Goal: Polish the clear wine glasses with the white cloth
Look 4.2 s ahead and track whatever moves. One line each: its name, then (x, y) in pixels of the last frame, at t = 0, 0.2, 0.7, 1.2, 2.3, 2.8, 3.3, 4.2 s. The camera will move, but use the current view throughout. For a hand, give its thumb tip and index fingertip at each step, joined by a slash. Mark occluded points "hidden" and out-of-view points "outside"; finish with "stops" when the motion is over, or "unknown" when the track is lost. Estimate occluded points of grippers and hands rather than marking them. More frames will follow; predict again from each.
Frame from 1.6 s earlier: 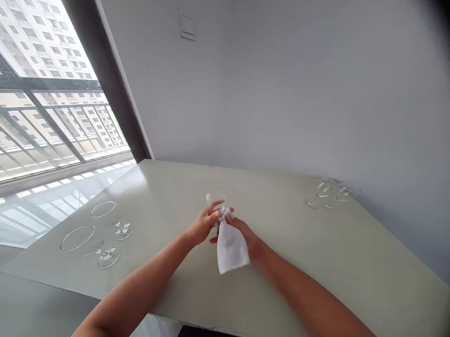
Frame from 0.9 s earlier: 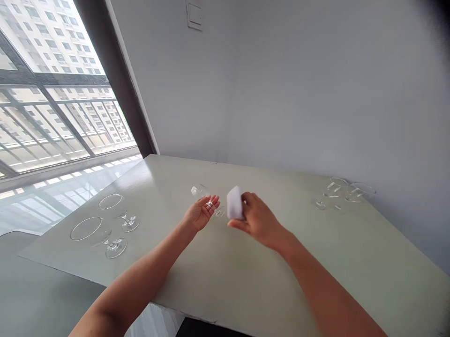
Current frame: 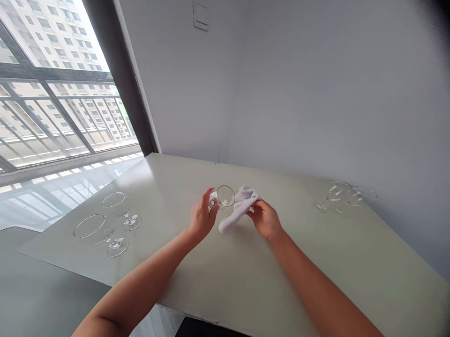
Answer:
white cloth: (238, 208) (246, 226) (242, 241) (254, 233) (259, 258) (259, 262) (259, 258) (255, 222)
clear wine glass: (221, 198) (228, 202) (232, 207) (244, 215) (250, 257) (248, 258) (251, 248) (250, 231)
left hand: (217, 204)/(212, 190) (220, 209)/(221, 196) (220, 214)/(225, 200) (240, 228)/(236, 205) (245, 256)/(241, 263) (245, 260)/(235, 266) (247, 252)/(245, 244) (241, 249)/(240, 255)
right hand: (253, 200)/(251, 201) (254, 200)/(249, 203) (253, 218)/(253, 223) (258, 223)/(254, 228) (262, 281)/(259, 284) (260, 291)/(260, 289) (260, 273)/(253, 268) (262, 237)/(250, 235)

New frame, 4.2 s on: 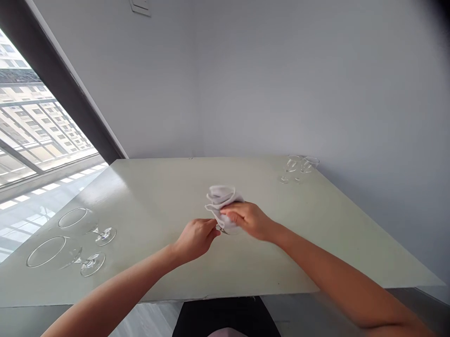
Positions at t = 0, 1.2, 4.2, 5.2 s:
white cloth: (223, 204) (230, 214) (211, 226) (239, 204)
clear wine glass: (221, 213) (243, 181) (271, 168) (271, 168)
clear wine glass: (64, 256) (64, 256) (67, 264) (172, 182)
left hand: (216, 231)/(217, 237) (232, 196)/(233, 183) (85, 261)/(68, 259) (180, 194)/(171, 182)
right hand: (229, 215)/(221, 217) (232, 186)/(230, 187) (249, 303)/(240, 298) (245, 172)/(247, 178)

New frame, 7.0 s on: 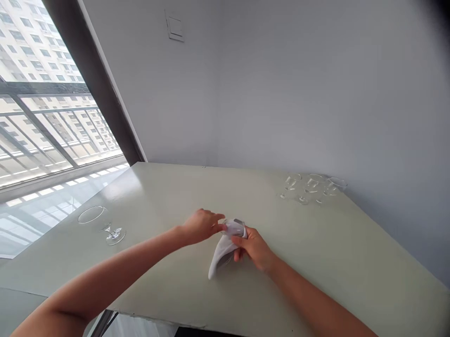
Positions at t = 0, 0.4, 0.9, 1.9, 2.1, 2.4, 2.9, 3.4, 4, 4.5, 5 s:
white cloth: (226, 245) (230, 246) (235, 250) (233, 254) (234, 251) (245, 222) (231, 221) (237, 204) (232, 190) (225, 212) (237, 193)
clear wine glass: (228, 227) (231, 229) (233, 230) (236, 228) (230, 235) (222, 238) (221, 234) (234, 205) (246, 185) (227, 187) (216, 188)
left hand: (224, 229)/(223, 225) (229, 224)/(223, 235) (227, 231)/(227, 230) (231, 234)/(227, 224) (226, 239)/(221, 241) (214, 240)/(219, 252) (222, 241)/(222, 248) (224, 217)/(226, 204) (235, 197)/(240, 191) (233, 190)/(235, 191) (223, 185)/(223, 188)
right hand: (232, 235)/(231, 238) (236, 242)/(234, 242) (239, 244)/(235, 243) (243, 231)/(240, 235) (238, 252)/(235, 257) (255, 239)/(242, 237) (230, 256)/(224, 238) (249, 191)/(244, 195) (239, 188)/(234, 192) (234, 193)/(227, 203) (238, 191)/(240, 196)

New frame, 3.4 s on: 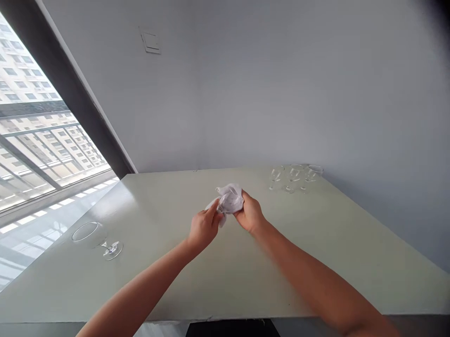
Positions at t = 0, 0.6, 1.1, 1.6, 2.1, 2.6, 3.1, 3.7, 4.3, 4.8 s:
white cloth: (229, 199) (223, 188) (219, 209) (229, 190) (219, 217) (221, 222) (231, 258) (231, 258) (231, 258) (225, 255)
clear wine glass: (226, 201) (235, 182) (218, 186) (209, 188) (210, 189) (205, 181) (220, 183) (258, 180) stops
left hand: (219, 214)/(220, 202) (227, 195)/(231, 188) (224, 188)/(227, 189) (215, 185)/(215, 188) (210, 181)/(215, 186) (216, 183)/(206, 179) (229, 189)/(220, 183) (230, 207)/(232, 204) (228, 206)/(231, 204) (180, 218)/(182, 212)
right hand: (238, 187)/(235, 190) (230, 185)/(226, 190) (225, 191)/(221, 201) (229, 188)/(232, 192) (219, 202)/(212, 200) (228, 189)/(221, 198) (227, 198)/(227, 197) (255, 187)/(254, 189) (254, 194)/(253, 194) (220, 245)/(214, 242)

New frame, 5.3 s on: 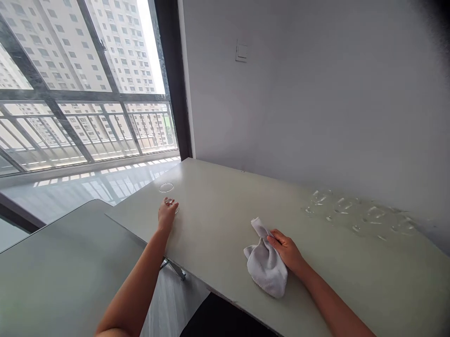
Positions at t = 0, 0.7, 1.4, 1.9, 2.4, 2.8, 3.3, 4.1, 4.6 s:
white cloth: (265, 262) (288, 232) (271, 234) (283, 238) (292, 245) (288, 252) (298, 255) (287, 245) (283, 251)
clear wine glass: (168, 196) (259, 202) (267, 216) (278, 227) (289, 231) (294, 230) (299, 230) (286, 231) (286, 230)
left hand: (177, 202)/(170, 197) (250, 203)/(255, 197) (257, 214)/(266, 209) (273, 237)/(281, 222) (280, 235)/(278, 228) (278, 227)/(286, 221) (280, 230)/(287, 221) (277, 234)/(270, 231) (273, 230)/(281, 223)
right hand: (267, 236)/(267, 243) (292, 209)/(288, 210) (274, 231)/(265, 220) (281, 246)/(275, 244) (292, 248)/(286, 248) (301, 232)/(295, 232) (301, 238)/(297, 240) (291, 244)/(285, 243) (289, 239)/(284, 237)

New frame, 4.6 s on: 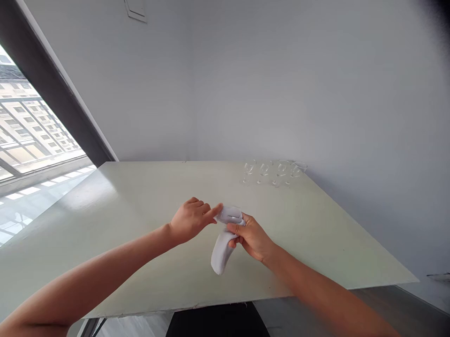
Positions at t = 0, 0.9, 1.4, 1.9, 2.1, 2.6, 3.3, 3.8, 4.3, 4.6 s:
white cloth: (226, 238) (233, 201) (220, 200) (216, 170) (211, 177) (209, 193) (221, 182) (206, 196) (210, 204) (205, 211)
clear wine glass: (225, 215) (216, 213) (217, 204) (212, 181) (205, 173) (211, 179) (188, 178) (193, 180) (194, 180) (198, 184)
left hand: (215, 220)/(221, 209) (210, 223)/(208, 228) (211, 215)/(212, 210) (214, 187)/(214, 177) (198, 178)/(206, 179) (207, 182)/(207, 179) (197, 176)/(191, 174) (198, 176)/(200, 180) (205, 181)/(188, 168) (207, 184)/(190, 169)
right hand: (228, 224)/(225, 222) (238, 217)/(223, 207) (228, 180)/(222, 192) (214, 187)/(211, 173) (210, 195)/(202, 187) (206, 189)/(204, 191) (218, 179)/(217, 186) (210, 192)/(200, 191) (215, 186)/(209, 188) (210, 190)/(208, 193)

